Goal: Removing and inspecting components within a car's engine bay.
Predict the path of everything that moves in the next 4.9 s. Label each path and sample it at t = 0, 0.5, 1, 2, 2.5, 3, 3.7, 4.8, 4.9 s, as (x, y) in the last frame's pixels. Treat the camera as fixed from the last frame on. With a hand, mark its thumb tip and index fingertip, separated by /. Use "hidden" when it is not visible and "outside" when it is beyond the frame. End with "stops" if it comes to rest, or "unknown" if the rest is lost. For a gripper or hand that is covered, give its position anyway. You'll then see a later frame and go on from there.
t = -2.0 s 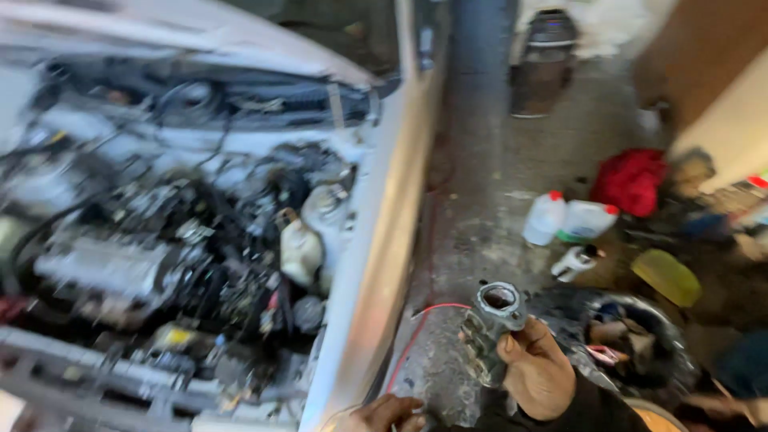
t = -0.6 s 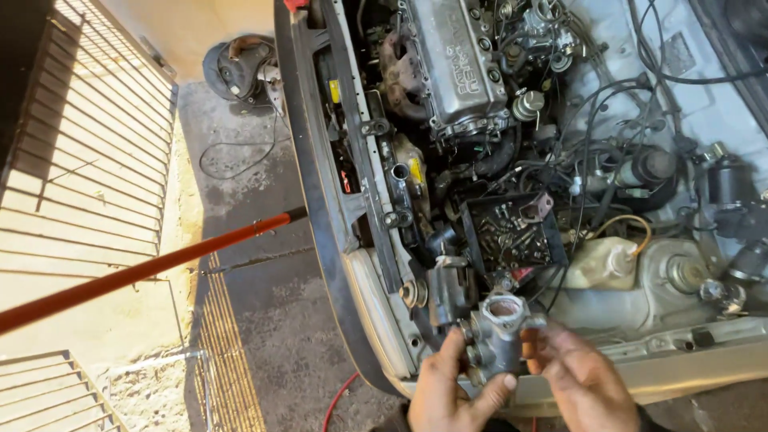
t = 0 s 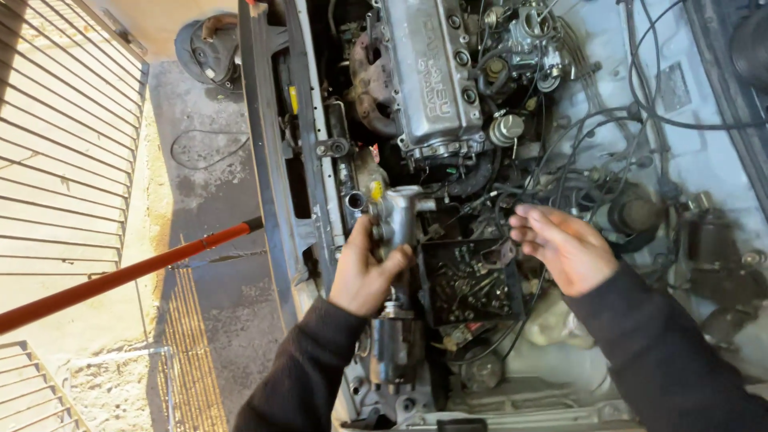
gray metal thermostat housing: (397, 221) (413, 188) (416, 193) (414, 191) (414, 191) (417, 192) stops
left hand: (406, 250)/(389, 218) (423, 201)/(408, 191) (429, 202)/(416, 197) (427, 196)/(407, 194) (427, 198)/(404, 192) (432, 198)/(405, 190) (435, 202)/(406, 191) stops
right hand: (539, 217)/(520, 214) (466, 179)/(461, 186) (435, 170)/(430, 170) (438, 169)/(433, 168) (441, 170)/(432, 170) (441, 173)/(433, 171) (441, 174)/(436, 174) stops

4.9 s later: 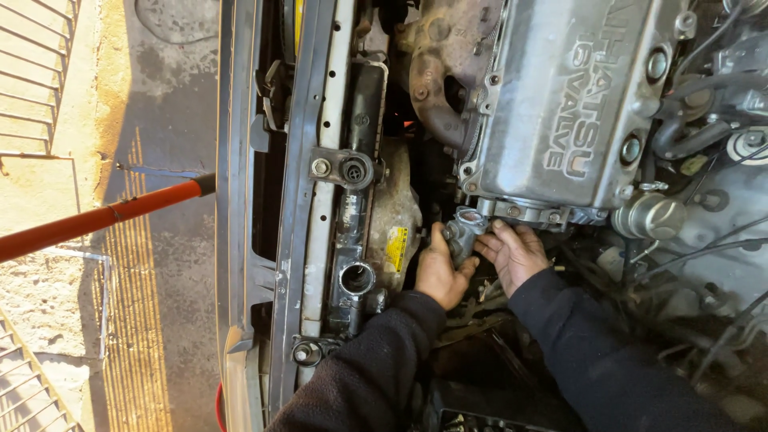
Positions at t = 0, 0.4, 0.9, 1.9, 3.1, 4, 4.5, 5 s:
gray metal thermostat housing: (462, 235) (465, 232) (465, 231) (467, 233) (474, 228) stops
right hand: (498, 224)/(498, 219) (500, 225)/(501, 218) (500, 224)/(501, 220) (500, 229)/(502, 217) (506, 228)/(509, 225) (511, 229)/(516, 226) (511, 233)/(515, 225) (509, 231)/(511, 222)

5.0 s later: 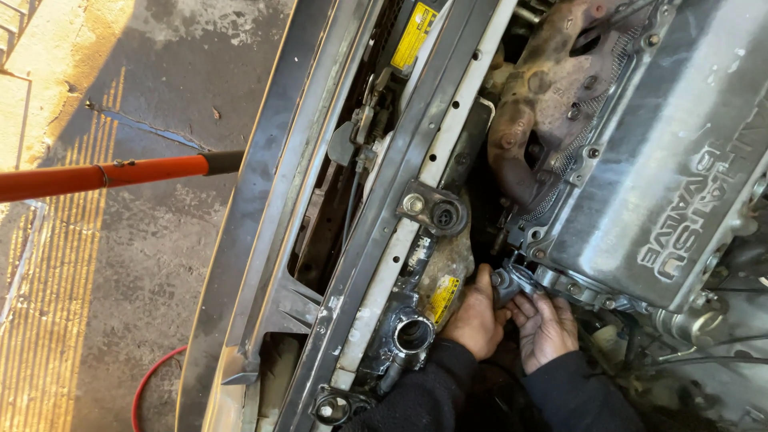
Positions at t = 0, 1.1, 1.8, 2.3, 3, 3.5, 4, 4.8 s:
left hand: (500, 317)/(481, 263) (490, 318)/(477, 271) (490, 315)/(481, 273) (491, 316)/(477, 268) (492, 316)/(480, 269) (495, 319)/(479, 271) (487, 289)/(483, 285) (491, 317)/(480, 271)

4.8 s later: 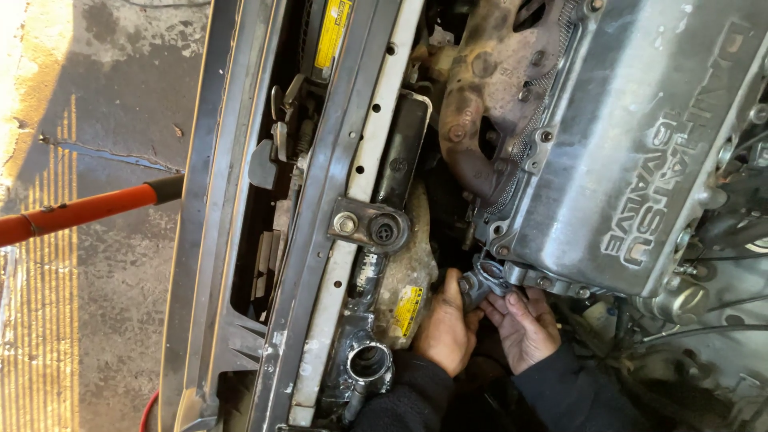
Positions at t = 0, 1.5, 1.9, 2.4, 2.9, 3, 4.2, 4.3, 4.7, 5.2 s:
gray metal thermostat housing: (480, 284) (494, 274) (496, 269) (502, 271) (506, 272) (503, 273) stops
left hand: (469, 317)/(453, 270) (482, 308)/(472, 280) (493, 299)/(479, 280) (504, 294)/(484, 277) (512, 301)/(487, 275) (522, 316)/(490, 279) (493, 318)/(477, 283) (499, 315)/(477, 282) (499, 315)/(477, 282) (501, 308)/(482, 277)
right hand: (513, 297)/(507, 277) (530, 280)/(506, 265) (524, 280)/(506, 259) (522, 279)/(498, 270) (526, 279)/(502, 271) (525, 280)/(501, 271) (536, 274)/(520, 272) (536, 278)/(524, 277) (534, 280)/(521, 277) (534, 277)/(522, 266)

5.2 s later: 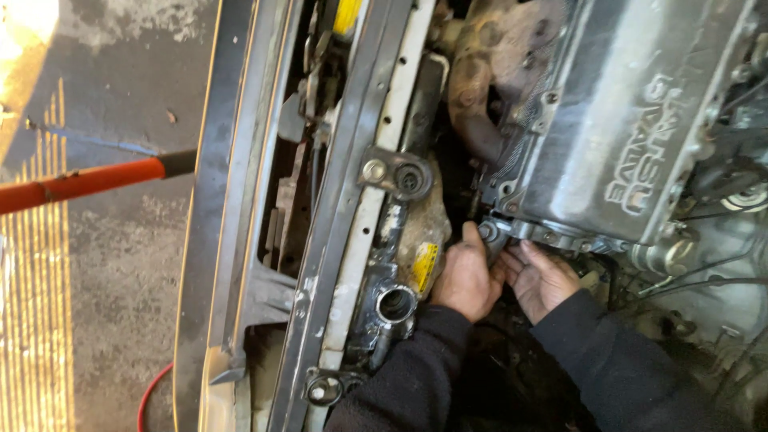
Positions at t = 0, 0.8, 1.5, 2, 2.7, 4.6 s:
gray metal thermostat housing: (493, 238) (495, 234) (497, 230) (497, 228) (482, 241) (478, 317)
left hand: (496, 271)/(477, 242) (495, 269)/(479, 240) (503, 260)/(478, 235) (505, 266)/(480, 234) (494, 286)/(448, 226) unknown
right hand: (525, 241)/(514, 233) (526, 240)/(513, 234) (519, 239)/(507, 224) (517, 239)/(499, 232) (563, 312)/(544, 293) unknown

